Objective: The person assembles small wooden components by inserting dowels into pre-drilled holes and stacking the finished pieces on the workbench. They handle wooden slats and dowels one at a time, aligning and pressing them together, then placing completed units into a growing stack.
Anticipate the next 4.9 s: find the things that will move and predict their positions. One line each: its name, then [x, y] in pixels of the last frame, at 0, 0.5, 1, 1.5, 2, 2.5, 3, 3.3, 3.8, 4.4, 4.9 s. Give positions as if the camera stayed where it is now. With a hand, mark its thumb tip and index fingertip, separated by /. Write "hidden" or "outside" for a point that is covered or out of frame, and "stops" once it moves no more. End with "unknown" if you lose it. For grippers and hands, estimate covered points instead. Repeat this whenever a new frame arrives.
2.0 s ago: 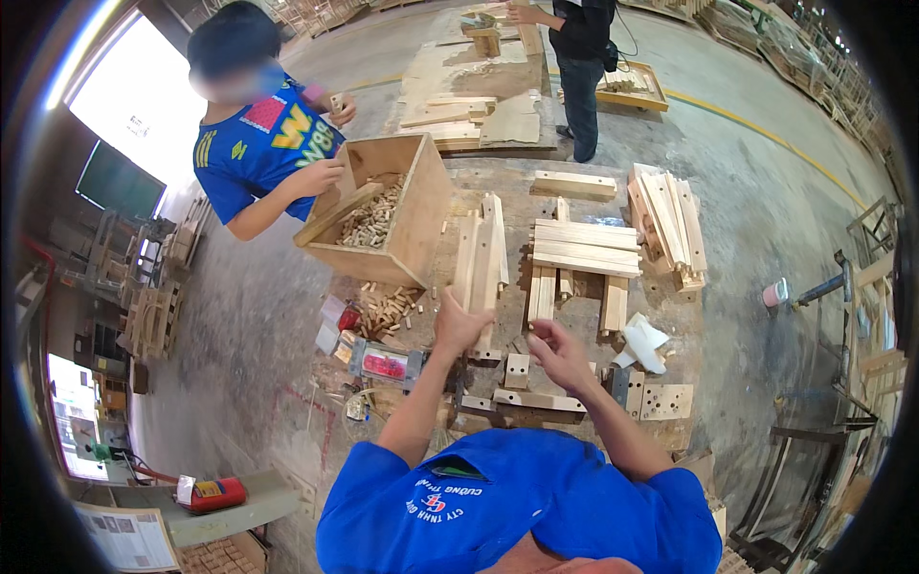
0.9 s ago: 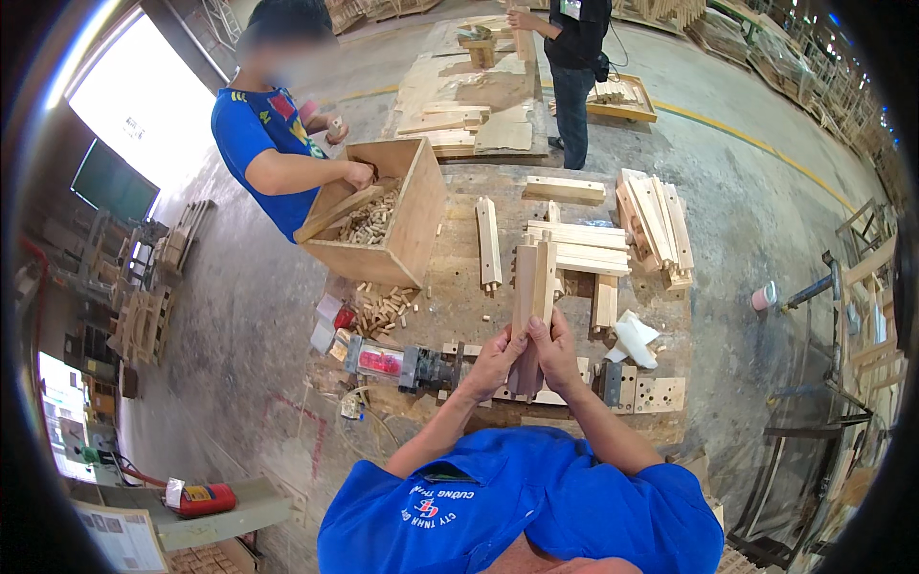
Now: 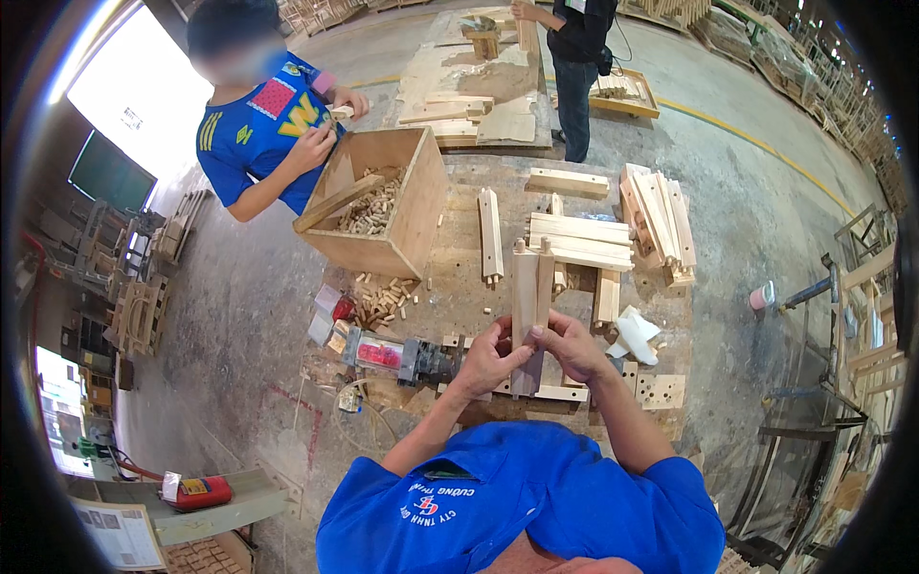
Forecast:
pair of doweled wooden slats: [530, 316] [530, 313] [524, 310] [572, 283] [564, 288] [524, 348] [523, 371] [531, 375] [533, 374] stops
left hand: [530, 349]/[525, 319] [532, 344]/[521, 320] [532, 340]/[512, 315] [447, 310]/[444, 297] [434, 322]/[431, 312] [382, 351]/[379, 348] [378, 358]/[371, 361] [354, 370]/[350, 371] [341, 375]/[334, 377] [333, 378]/[334, 382] [333, 371]/[330, 377]
right hand: [534, 329]/[520, 319] [530, 327]/[527, 315] [520, 336]/[537, 300] [593, 260]/[569, 270] [582, 266]/[565, 273] [538, 360]/[538, 343] [523, 384]/[525, 365] [534, 388]/[535, 361] [538, 388]/[537, 363] [526, 389]/[535, 355] [515, 396]/[536, 350]

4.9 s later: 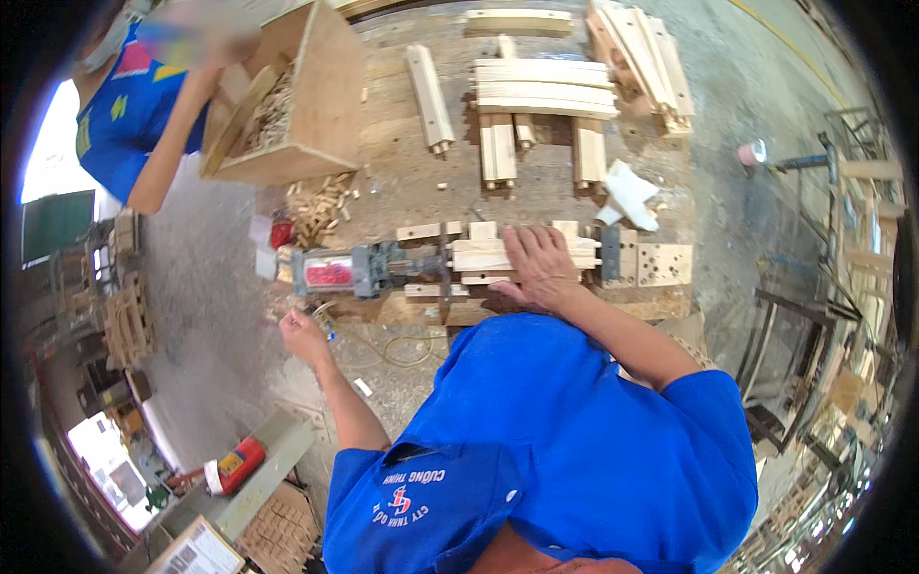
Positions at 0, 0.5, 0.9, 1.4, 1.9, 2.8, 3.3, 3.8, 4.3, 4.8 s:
pair of doweled wooden slats: [521, 255] [515, 261] [505, 269] [498, 268] [495, 255] [545, 66] [559, 59] [572, 102] [591, 155] [546, 147]
left hand: [293, 304]/[293, 311] [297, 299]/[296, 304] [297, 310]/[298, 313] [301, 295]/[301, 302] [297, 296]/[298, 301] [291, 298]/[292, 304] [293, 297]/[293, 304] [284, 283]/[271, 285] [382, 213]/[371, 202] [391, 227]/[383, 219]
right hand: [496, 285]/[510, 226] [510, 285]/[509, 225] [520, 280]/[515, 225] [532, 274]/[523, 226] [535, 253]/[525, 218] [572, 29]/[526, 39] [576, 33]/[557, 40] [581, 61]/[537, 73] [587, 124]/[548, 117] [563, 165]/[561, 140]

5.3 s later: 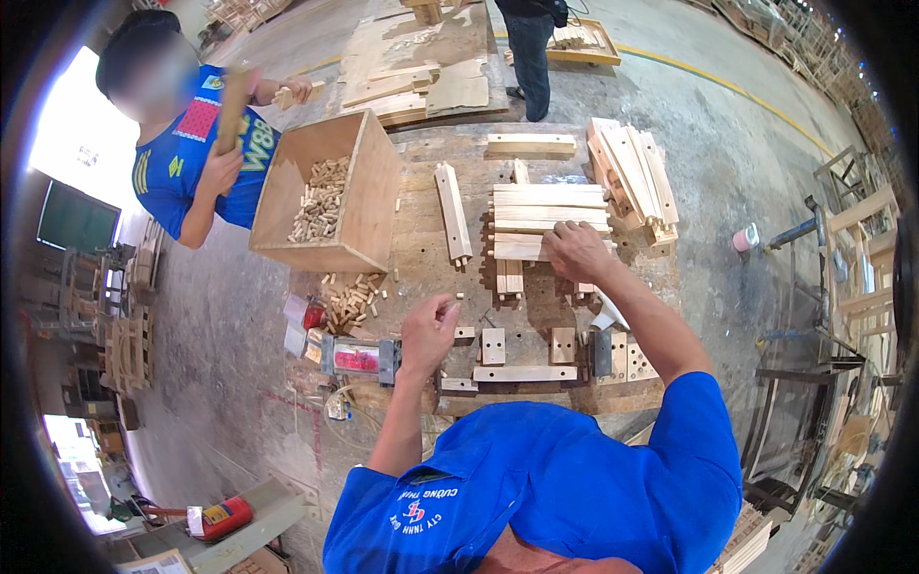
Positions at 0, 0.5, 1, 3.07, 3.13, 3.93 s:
pair of doweled wooden slats: [452, 214] [452, 214] [452, 214] [457, 248] [461, 249] [496, 274]
left hand: [456, 309]/[449, 298] [485, 234]/[474, 224] [494, 227]/[478, 215] [475, 286]/[438, 262] [476, 292]/[436, 266] [488, 307]/[468, 275]
right hand: [554, 255]/[554, 240] [589, 268]/[615, 243] [589, 256]/[603, 236] [472, 283]/[476, 267] [473, 280]/[475, 265] [509, 273]/[489, 269]

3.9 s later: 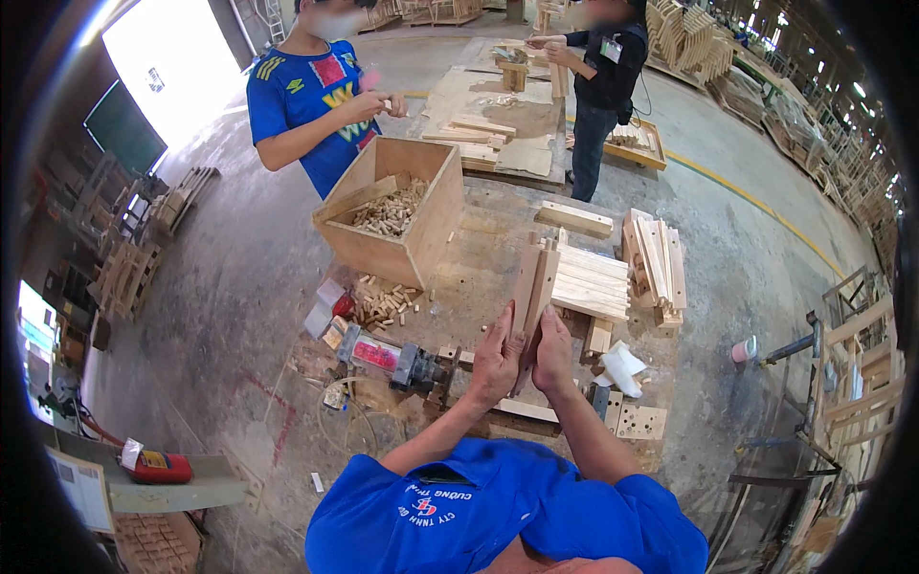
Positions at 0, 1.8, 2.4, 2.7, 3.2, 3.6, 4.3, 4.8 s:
pair of doweled wooden slats: [531, 309] [531, 329] [534, 321] [542, 360] [518, 390] [531, 399] stops
left hand: [518, 333]/[508, 302] [528, 362]/[511, 324] [531, 371]/[516, 334] [468, 369]/[459, 352] [331, 364]/[324, 359] [336, 371]/[328, 370] [324, 374]/[319, 375] [327, 365]/[322, 366]
right hand: [543, 309]/[527, 303] [540, 340]/[543, 306] [529, 359]/[548, 320] [550, 381]/[552, 355] [519, 407]/[517, 379] [524, 407]/[524, 377] [522, 423]/[528, 378] [519, 413]/[524, 373]

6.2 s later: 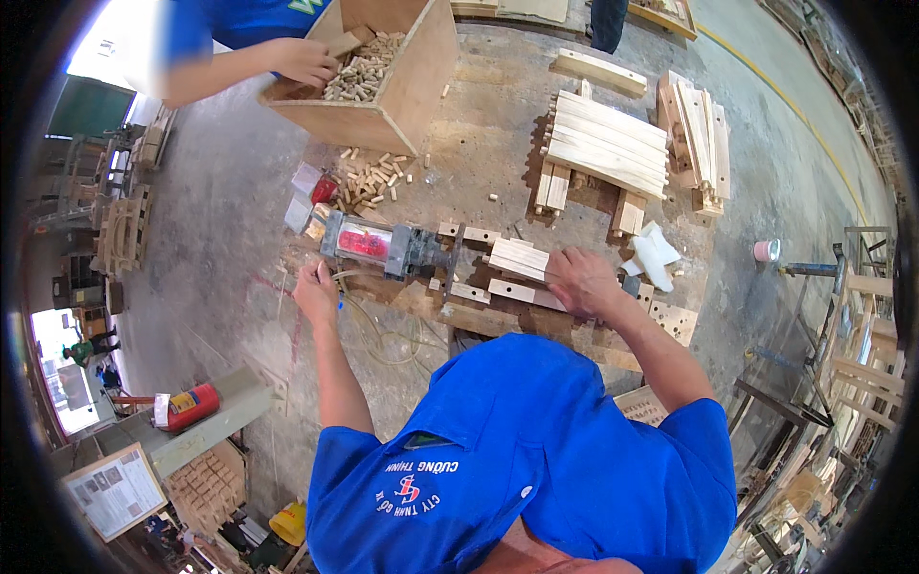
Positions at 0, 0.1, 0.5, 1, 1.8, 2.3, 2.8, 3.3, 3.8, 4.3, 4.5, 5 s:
pair of doweled wooden slats: [546, 268] [552, 243] [643, 124] [639, 112] [649, 115] [598, 187] stops
pair of drilled wooden slats without dowels: hidden hidden hidden hidden hidden hidden hidden hidden outside outside [463, 1] [523, 16]
left hand: [321, 260]/[317, 263] [321, 260]/[317, 263] [322, 255]/[316, 259] [322, 258]/[317, 265] [322, 256]/[318, 261] [322, 258]/[318, 262] [321, 260]/[318, 263] [325, 266]/[309, 265] [488, 77]/[483, 75] outside/[464, 18] [480, 3]/[473, 19] [535, 54]/[531, 60]
right hand: [554, 286]/[559, 261] [559, 265]/[567, 242] [659, 105]/[630, 100] [658, 93]/[630, 88] [661, 114]/[643, 104] [600, 201]/[605, 181] [604, 198]/[600, 169] [585, 209]/[601, 165] [574, 215]/[594, 156] [573, 220]/[588, 168] [574, 218]/[590, 169] [580, 203]/[600, 154]

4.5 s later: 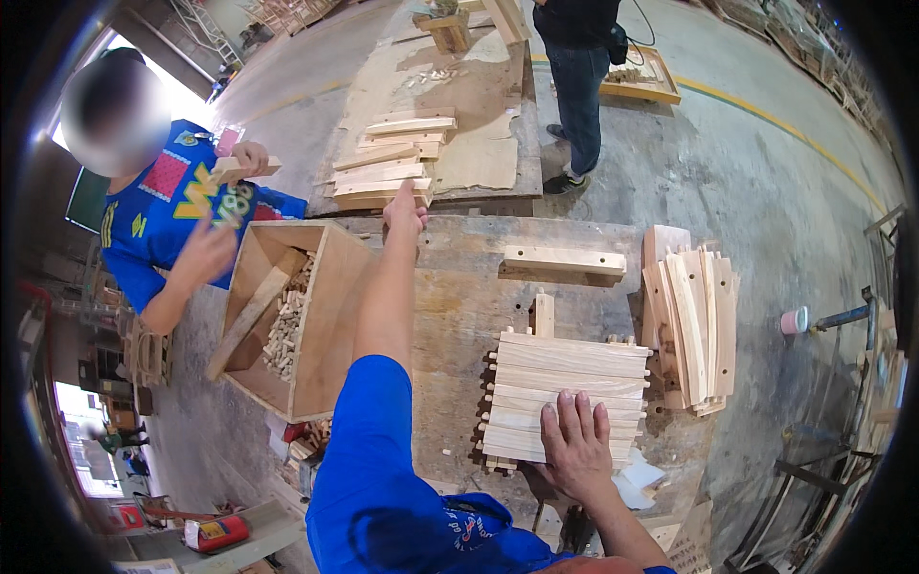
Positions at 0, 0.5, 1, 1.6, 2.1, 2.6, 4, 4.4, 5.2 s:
pair of drilled wooden slats without dowels: [383, 189] [421, 261] [417, 540] outside outside [241, 549] [253, 548] [255, 555] outside
handful of small wooden dowels: hidden hidden hidden hidden hidden hidden hidden [271, 343] [339, 522]
left hand: [410, 175]/[410, 194] [465, 278]/[466, 280] [468, 505]/[438, 477] outside/[359, 546] [306, 559]/[293, 528] [269, 512]/[254, 490] [270, 509]/[261, 492] [272, 514]/[262, 496] [338, 571]/[318, 541]
right hand: [534, 464]/[549, 413] [536, 458]/[556, 406] [450, 503]/[461, 473] [412, 558]/[395, 537] [346, 554]/[337, 529] [308, 527]/[304, 514] [332, 342]/[330, 325] [248, 324]/[246, 320] [335, 527]/[333, 514]

